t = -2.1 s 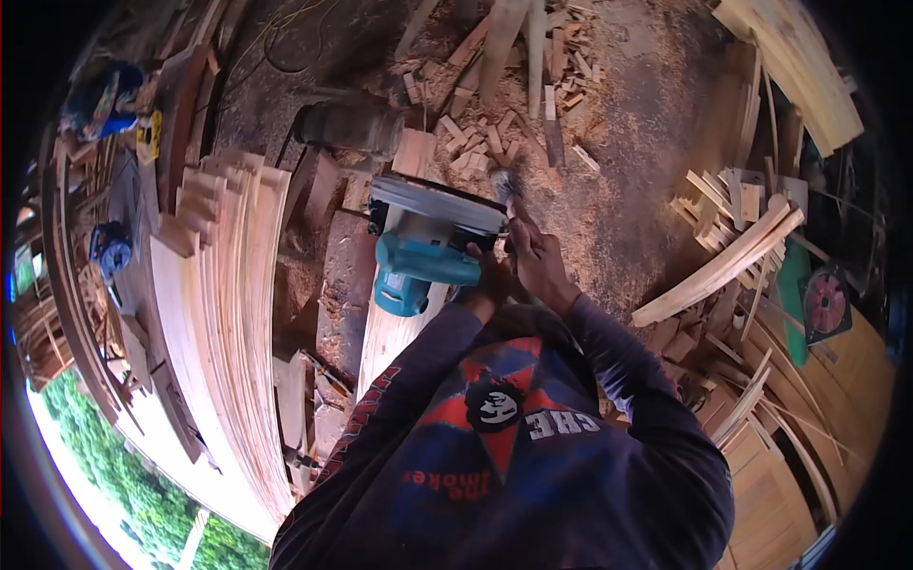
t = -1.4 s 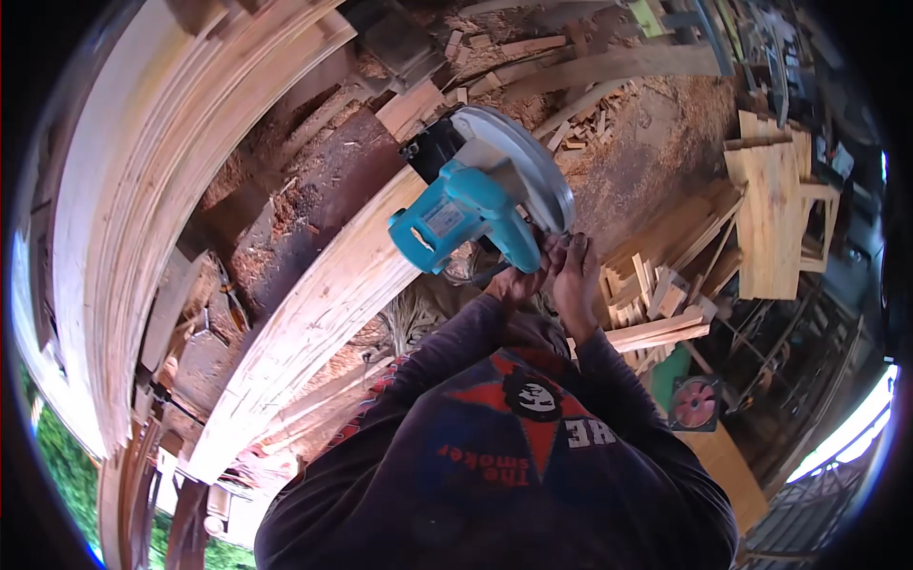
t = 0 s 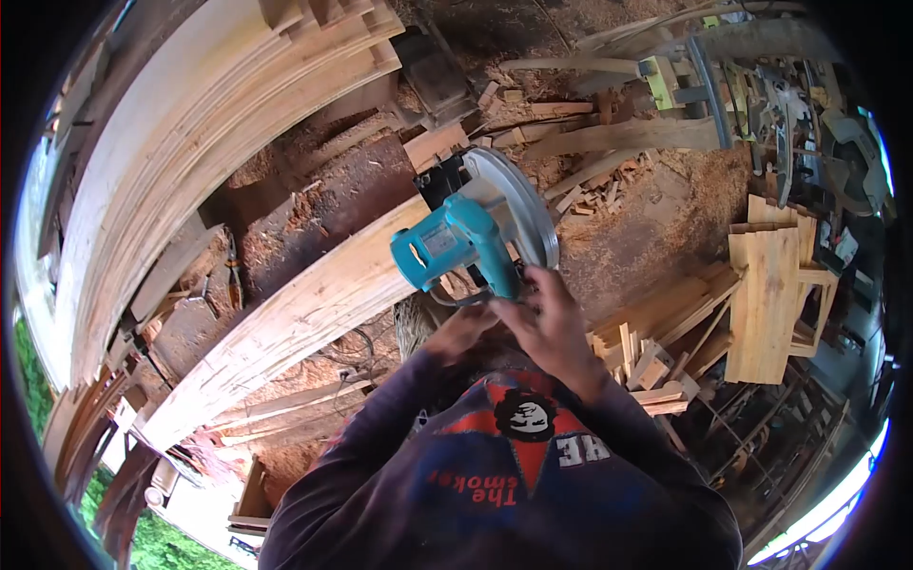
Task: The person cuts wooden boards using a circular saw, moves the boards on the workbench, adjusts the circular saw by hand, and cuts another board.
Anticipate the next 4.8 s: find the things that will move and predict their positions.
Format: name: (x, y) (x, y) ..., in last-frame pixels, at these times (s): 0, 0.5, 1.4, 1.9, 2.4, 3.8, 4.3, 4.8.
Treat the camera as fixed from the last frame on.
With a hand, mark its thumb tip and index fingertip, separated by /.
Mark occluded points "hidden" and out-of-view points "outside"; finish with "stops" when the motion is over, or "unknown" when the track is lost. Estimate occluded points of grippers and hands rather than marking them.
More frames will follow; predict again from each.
teal circular saw: (475, 228) (499, 281) (472, 304) (472, 298) (468, 290) (462, 281) (459, 276) (453, 269)
left hand: (497, 311)/(504, 309) (454, 231)/(427, 186) (446, 257)/(417, 207) (446, 250)/(421, 207) (443, 246)/(421, 206) (437, 237)/(418, 208) (436, 233)/(413, 201) (434, 226)/(410, 195)
right hand: (510, 291)/(519, 286) (495, 325)/(506, 308) (470, 330)/(481, 323) (474, 328)/(483, 323) (472, 319)/(480, 322) (466, 314)/(476, 315) (461, 308)/(473, 308) (457, 299)/(466, 300)

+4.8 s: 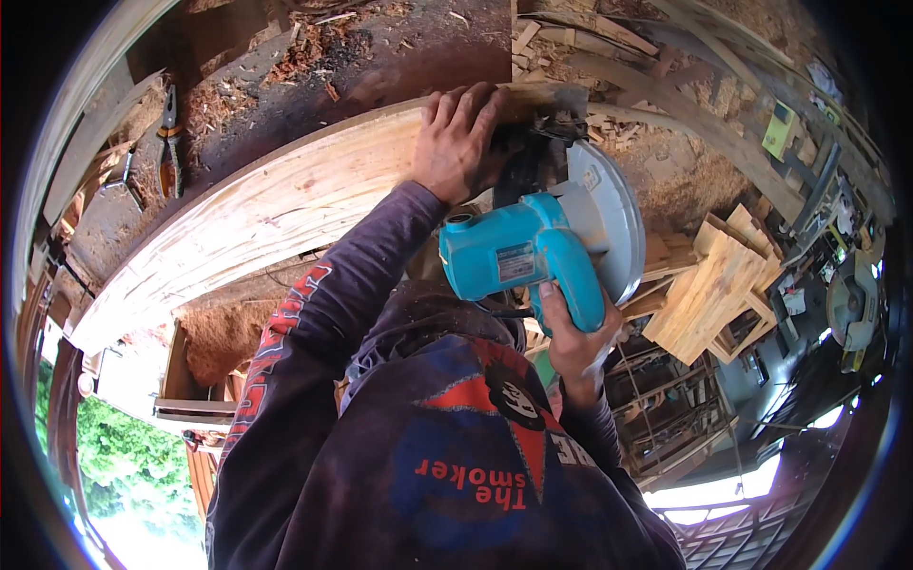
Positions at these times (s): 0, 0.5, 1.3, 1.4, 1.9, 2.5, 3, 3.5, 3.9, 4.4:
teal circular saw: (549, 237) (550, 228) (553, 207) (553, 209) (552, 194) (554, 176) (556, 168) (559, 150) (560, 138) (557, 131)
long pale wooden board: (271, 208) (268, 214) (263, 215) (261, 217) (260, 217) (248, 218) (242, 220) (234, 222) stops
left hand: (514, 144)/(506, 90) (513, 134)/(505, 89) (510, 121)/(504, 92) (506, 124)/(504, 95) (506, 117)/(500, 86) (509, 94)/(492, 70) (508, 89)/(499, 59) (498, 74)/(492, 58) (491, 60)/(485, 60) (484, 54)/(482, 57)
right hand: (549, 286)/(554, 285) (548, 281)/(554, 278) (550, 269)/(558, 260) (552, 270)/(559, 262) (553, 261)/(561, 258) (556, 244)/(565, 241) (558, 228)/(567, 225) (557, 217)/(565, 204) (560, 202)/(569, 192) (562, 193)/(575, 189)

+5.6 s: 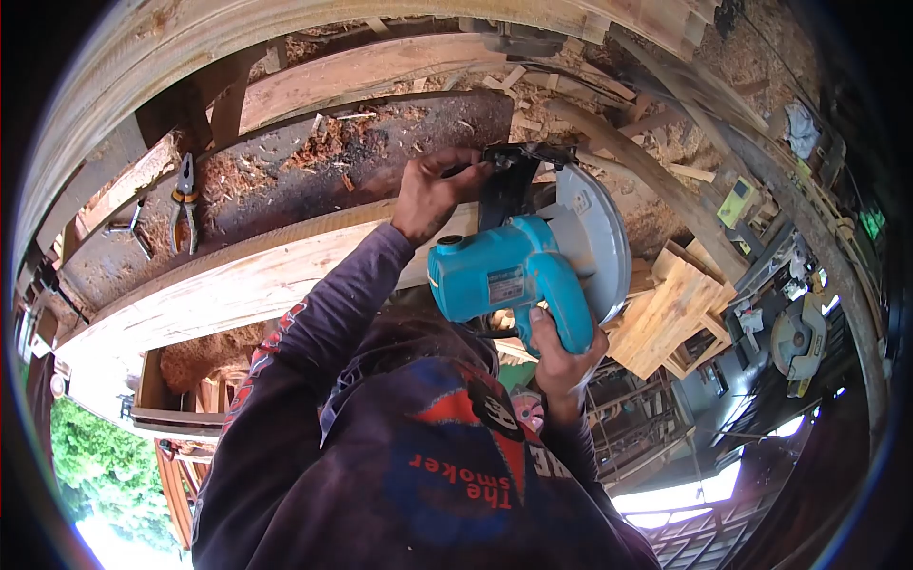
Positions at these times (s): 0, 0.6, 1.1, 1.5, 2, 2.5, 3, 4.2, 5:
teal circular saw: (538, 256) (570, 258) (561, 380) (552, 399) (543, 401) (494, 416) (408, 459) (302, 448) (341, 430)
long pale wooden board: (245, 281) (245, 281) (245, 281) (245, 281) (245, 281) (245, 281) (245, 281) (173, 306) (169, 481)
short wooden offcut: hidden hidden (546, 230) (630, 276) hidden hidden hidden hidden hidden
left hand: (485, 170)/(481, 164) (498, 173)/(498, 160) (554, 210)/(566, 179) (605, 274)/(625, 232) (425, 335)/(416, 325) (315, 364)/(322, 349) (155, 371)/(159, 330) (141, 351)/(138, 312) (149, 467)/(130, 436)
right hand: (534, 314)/(543, 312) (572, 321)/(584, 315) (557, 395)/(561, 389) (545, 410)/(545, 407) (540, 411)/(542, 405) (493, 424)/(501, 416) (406, 465)/(412, 462) (307, 459)/(312, 453) (345, 443)/(350, 433)

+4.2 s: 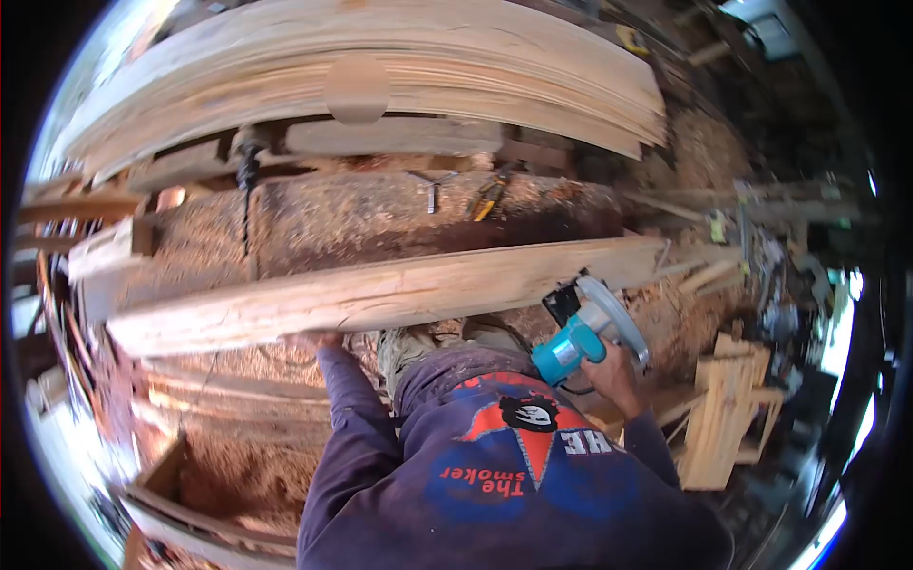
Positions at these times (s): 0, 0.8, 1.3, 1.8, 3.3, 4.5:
teal circular saw: (588, 331) (607, 325) (637, 327) (654, 340) (571, 383) (662, 359)
long pale wooden board: (378, 295) (384, 364) (661, 427) (799, 337) (362, 302) (511, 264)
left hand: (278, 340)/(292, 308) (253, 417)/(238, 370) (353, 556)/(286, 548) (332, 443)/(273, 390) (501, 260)/(465, 259) (491, 261)/(475, 223)
right hand: (586, 356)/(591, 346) (609, 344)/(610, 334) (640, 338)/(639, 332) (652, 348)/(649, 343) (574, 395)/(577, 392) (667, 370)/(665, 369)

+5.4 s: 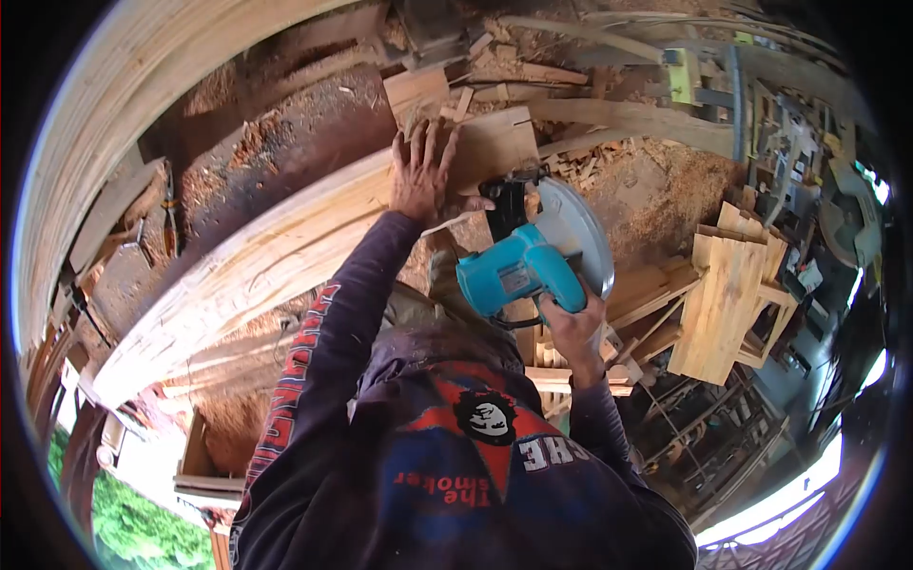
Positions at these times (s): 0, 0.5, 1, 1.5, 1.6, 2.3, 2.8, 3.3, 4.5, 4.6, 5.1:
teal circular saw: (539, 256) (527, 245) (524, 242) (522, 238) (521, 237) (521, 234) (518, 227) (517, 218) (512, 193) (511, 191) (508, 179)
long pale wooden board: (285, 249) (287, 248) (288, 244) (289, 243) (289, 243) (287, 241) (286, 243) (286, 243) (285, 236) stops
left hand: (489, 209)/(458, 125) (477, 200)/(461, 127) (478, 194)/(459, 127) (475, 189)/(459, 126) unknown
right hand: (543, 300)/(549, 294) (531, 286)/(536, 280) (533, 280)/(536, 278) (532, 275)/(536, 278) (533, 272)/(536, 282) (531, 273)/(535, 272) (531, 265)/(535, 268) (530, 255)/(534, 256) (525, 229)/(529, 228) (525, 226)/(529, 225) (521, 218)/(527, 218)

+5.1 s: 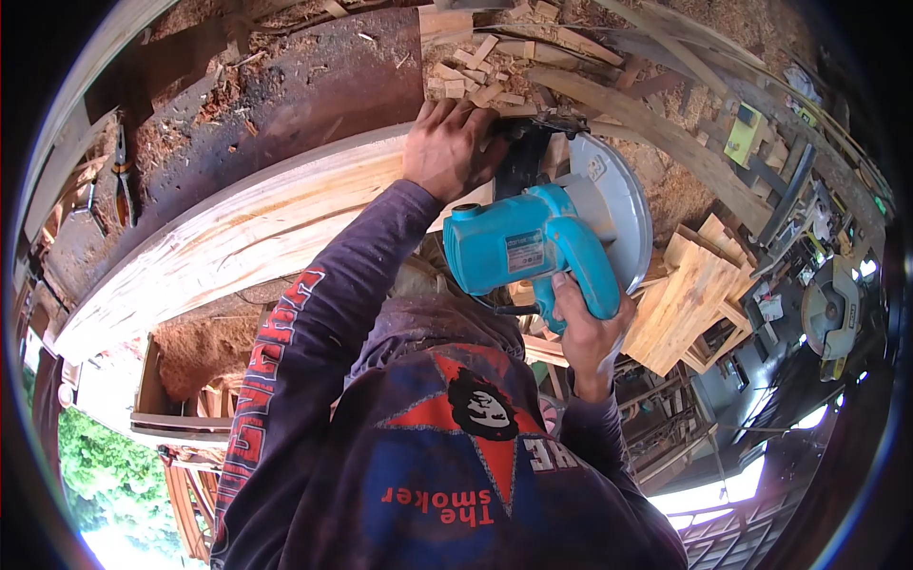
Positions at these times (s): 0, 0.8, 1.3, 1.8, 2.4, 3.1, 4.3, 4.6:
teal circular saw: (556, 224) (560, 203) (559, 193) (553, 183) (553, 170) (554, 147) (581, 369) (581, 369)
long pale wooden board: (262, 221) (254, 216) (248, 220) (239, 221) (233, 217) (230, 222) (450, 203) (465, 206)
left hand: (501, 142)/(488, 122) (502, 122)/(484, 108) (500, 115)/(482, 111) (492, 117)/(482, 113) (484, 117)/(481, 110) (474, 126)/(481, 111) (545, 165)/(571, 155) (542, 167)/(582, 150)
right hand: (560, 280)/(563, 275) (565, 263)/(570, 256) (566, 255)/(571, 248) (566, 242)/(571, 245) (574, 230)/(577, 233) (585, 211)/(581, 210) (578, 382)/(579, 376) (578, 381)/(578, 375)

